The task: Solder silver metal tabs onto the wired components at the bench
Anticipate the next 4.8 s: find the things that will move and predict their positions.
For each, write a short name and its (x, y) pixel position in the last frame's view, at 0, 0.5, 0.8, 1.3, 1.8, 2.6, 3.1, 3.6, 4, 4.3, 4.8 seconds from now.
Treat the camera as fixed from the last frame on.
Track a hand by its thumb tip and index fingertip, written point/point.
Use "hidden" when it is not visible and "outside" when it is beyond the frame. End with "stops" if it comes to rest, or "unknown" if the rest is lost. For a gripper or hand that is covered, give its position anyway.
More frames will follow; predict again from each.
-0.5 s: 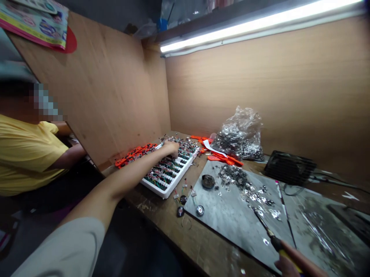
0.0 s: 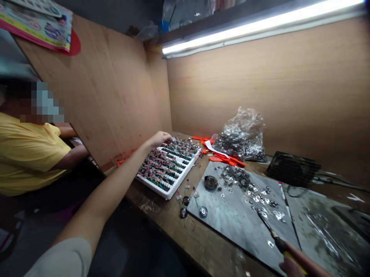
blue and yellow soldering iron: hidden (320, 270) outside (307, 272) outside outside outside outside outside outside outside
round black wired component: (172, 141) (217, 173) (265, 211) (272, 236) (271, 245) (263, 247) (243, 223) (252, 222) (254, 224) (253, 224) (254, 227)
left hand: (173, 139)/(172, 143) (221, 171)/(216, 170) (270, 212)/(255, 206) (275, 239)/(266, 233) (291, 271)/(285, 257) (282, 241)/(271, 241) (268, 223)/(257, 223) (258, 224)/(258, 228) (259, 226)/(258, 228) (265, 229)/(260, 232) (259, 228)/(258, 233)

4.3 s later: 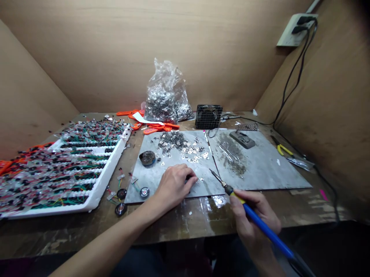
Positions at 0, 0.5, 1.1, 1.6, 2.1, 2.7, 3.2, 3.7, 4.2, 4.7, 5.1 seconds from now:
blue and yellow soldering iron: (252, 215) (246, 217) (238, 218) (241, 216) (247, 217) (247, 213) (247, 213) (247, 213) (220, 198) (209, 198) (206, 197)
round black wired component: (188, 179) (190, 181) (191, 180) (191, 181) (190, 179) (167, 179) (155, 178) (167, 179) (168, 179) stops
left hand: (196, 178)/(194, 181) (193, 179)/(193, 183) (193, 180)/(193, 183) (193, 179)/(194, 183) (195, 181)/(195, 177) (176, 176)/(179, 178) (161, 170)/(162, 173) (172, 174)/(174, 177) (170, 172)/(172, 173) stops
right hand: (233, 198)/(236, 193) (227, 199)/(228, 200) (218, 202)/(219, 202) (223, 200)/(224, 199) (227, 199)/(228, 195) (230, 198)/(233, 192) (230, 198)/(233, 193) (231, 199)/(233, 194) (202, 185)/(205, 183) (194, 188)/(197, 189) (191, 189)/(193, 188)

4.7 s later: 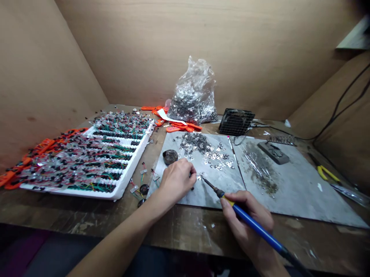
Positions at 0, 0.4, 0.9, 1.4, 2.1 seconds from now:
blue and yellow soldering iron: (243, 215) (238, 212) (240, 211) (238, 214) (256, 206)
round black wired component: (191, 176) (192, 179) (192, 179) (192, 179) (200, 177)
small silver metal tab: (199, 178) (199, 178) (199, 178) (199, 178) (214, 178)
left hand: (193, 173)/(194, 176) (192, 173)/(193, 176) (192, 173)/(194, 176) (192, 173)/(194, 176) (209, 175)/(209, 180)
right hand: (224, 199)/(228, 201) (219, 198)/(222, 198) (222, 197)/(225, 197) (220, 200)/(223, 201) (231, 192)/(240, 175)

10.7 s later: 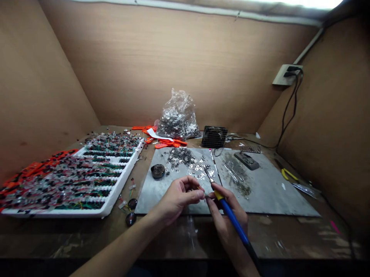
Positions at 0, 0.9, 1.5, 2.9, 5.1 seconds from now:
blue and yellow soldering iron: (229, 212) (238, 209) (238, 209) (270, 223) (292, 212)
round black wired component with silver center: (198, 192) (201, 198) (200, 206) (159, 165) (186, 183)
left hand: (207, 195)/(200, 190) (210, 203)/(209, 196) (211, 208)/(210, 202) (155, 169)/(156, 168) (188, 185)/(191, 187)
right hand: (209, 199)/(214, 186) (212, 191)/(221, 179) (211, 196)/(222, 182) (248, 208)/(260, 195) (273, 195)/(278, 186)

